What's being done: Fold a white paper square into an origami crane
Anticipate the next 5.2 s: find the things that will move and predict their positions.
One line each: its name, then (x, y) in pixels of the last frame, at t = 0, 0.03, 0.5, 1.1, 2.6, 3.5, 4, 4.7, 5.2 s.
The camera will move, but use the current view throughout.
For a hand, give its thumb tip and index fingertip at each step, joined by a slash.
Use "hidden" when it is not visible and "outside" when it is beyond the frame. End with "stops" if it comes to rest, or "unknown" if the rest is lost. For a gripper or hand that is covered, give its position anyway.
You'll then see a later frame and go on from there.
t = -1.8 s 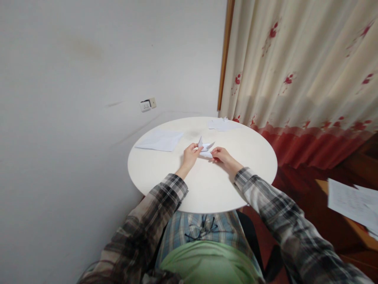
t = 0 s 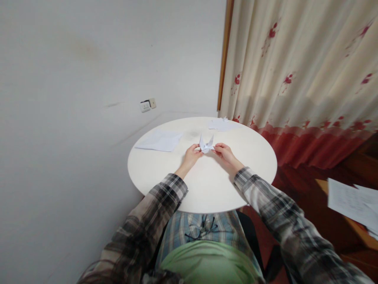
right hand: (213, 148)/(216, 146) (213, 148)/(216, 146) (211, 147)/(213, 146) (208, 149)/(208, 152) (209, 149)/(211, 157) (210, 152)/(208, 154) (212, 156)/(208, 156) (213, 154)/(211, 149) (214, 150)/(212, 151)

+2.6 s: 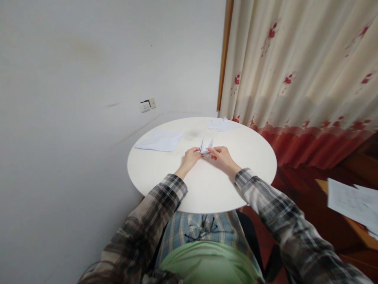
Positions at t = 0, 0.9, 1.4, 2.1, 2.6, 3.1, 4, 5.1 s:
left hand: (203, 155)/(203, 151) (205, 153)/(203, 153) (204, 157)/(203, 155) (202, 153)/(201, 153) (205, 156)/(204, 154) (205, 155)/(202, 152) (204, 152)/(203, 148) (199, 148)/(201, 146)
right hand: (209, 149)/(211, 158) (209, 153)/(208, 155) (212, 156)/(208, 156) (213, 154)/(211, 149) (214, 151)/(212, 152) (214, 147)/(216, 153) (209, 151)/(209, 151) (205, 157)/(207, 157)

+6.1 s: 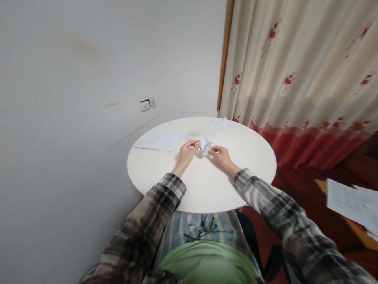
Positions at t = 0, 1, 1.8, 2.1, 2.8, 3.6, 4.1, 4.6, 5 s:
left hand: (199, 144)/(199, 142) (199, 146)/(198, 143) (206, 153)/(204, 145) (207, 154)/(206, 151) (202, 152)/(201, 150) (201, 152)/(203, 153) (200, 153)/(200, 152) (200, 153)/(202, 153) (200, 149)/(202, 150)

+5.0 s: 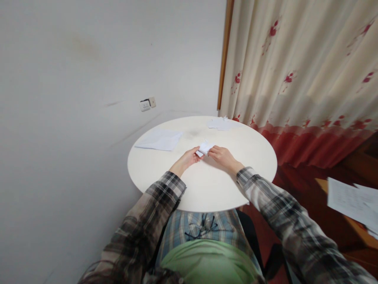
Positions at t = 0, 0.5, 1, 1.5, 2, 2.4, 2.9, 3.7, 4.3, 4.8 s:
right hand: (210, 156)/(208, 156) (213, 150)/(211, 149) (214, 149)/(213, 143) (216, 149)/(208, 146) (212, 150)/(212, 151) (213, 148)/(212, 151) (211, 148)/(212, 152) (210, 149)/(212, 151) (211, 150)/(212, 151) (213, 148)/(213, 148)

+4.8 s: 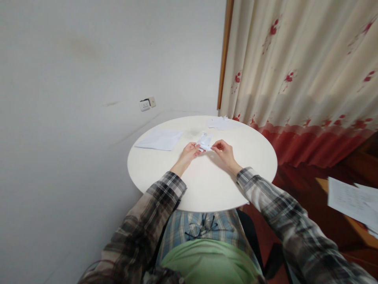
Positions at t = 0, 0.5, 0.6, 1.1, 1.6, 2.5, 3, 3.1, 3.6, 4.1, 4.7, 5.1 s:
left hand: (201, 145)/(198, 145) (203, 149)/(204, 147) (203, 149)/(203, 146) (206, 151)/(205, 148) (207, 154)/(207, 151) (207, 156)/(207, 153) stops

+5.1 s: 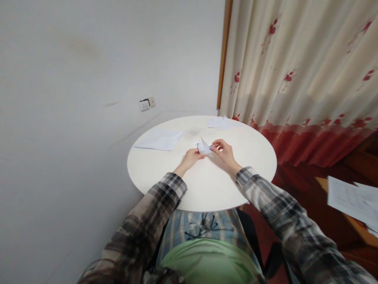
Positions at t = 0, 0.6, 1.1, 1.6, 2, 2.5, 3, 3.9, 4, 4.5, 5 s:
left hand: (207, 155)/(205, 155) (207, 155)/(206, 153) (206, 155)/(205, 155) (206, 154)/(206, 153) (204, 152)/(203, 153) (205, 155)/(205, 155) (206, 156)/(204, 156) (205, 153)/(203, 152) (204, 153)/(203, 152) (202, 152)/(201, 151) (202, 149)/(200, 149)
right hand: (212, 148)/(213, 145) (214, 145)/(214, 144) (214, 146)/(212, 148) (215, 146)/(213, 147) (216, 143)/(213, 144) (214, 146)/(213, 148) (215, 144)/(214, 142) (210, 152)/(210, 152) (210, 152)/(210, 152) (210, 152)/(211, 152) (211, 148)/(212, 150)

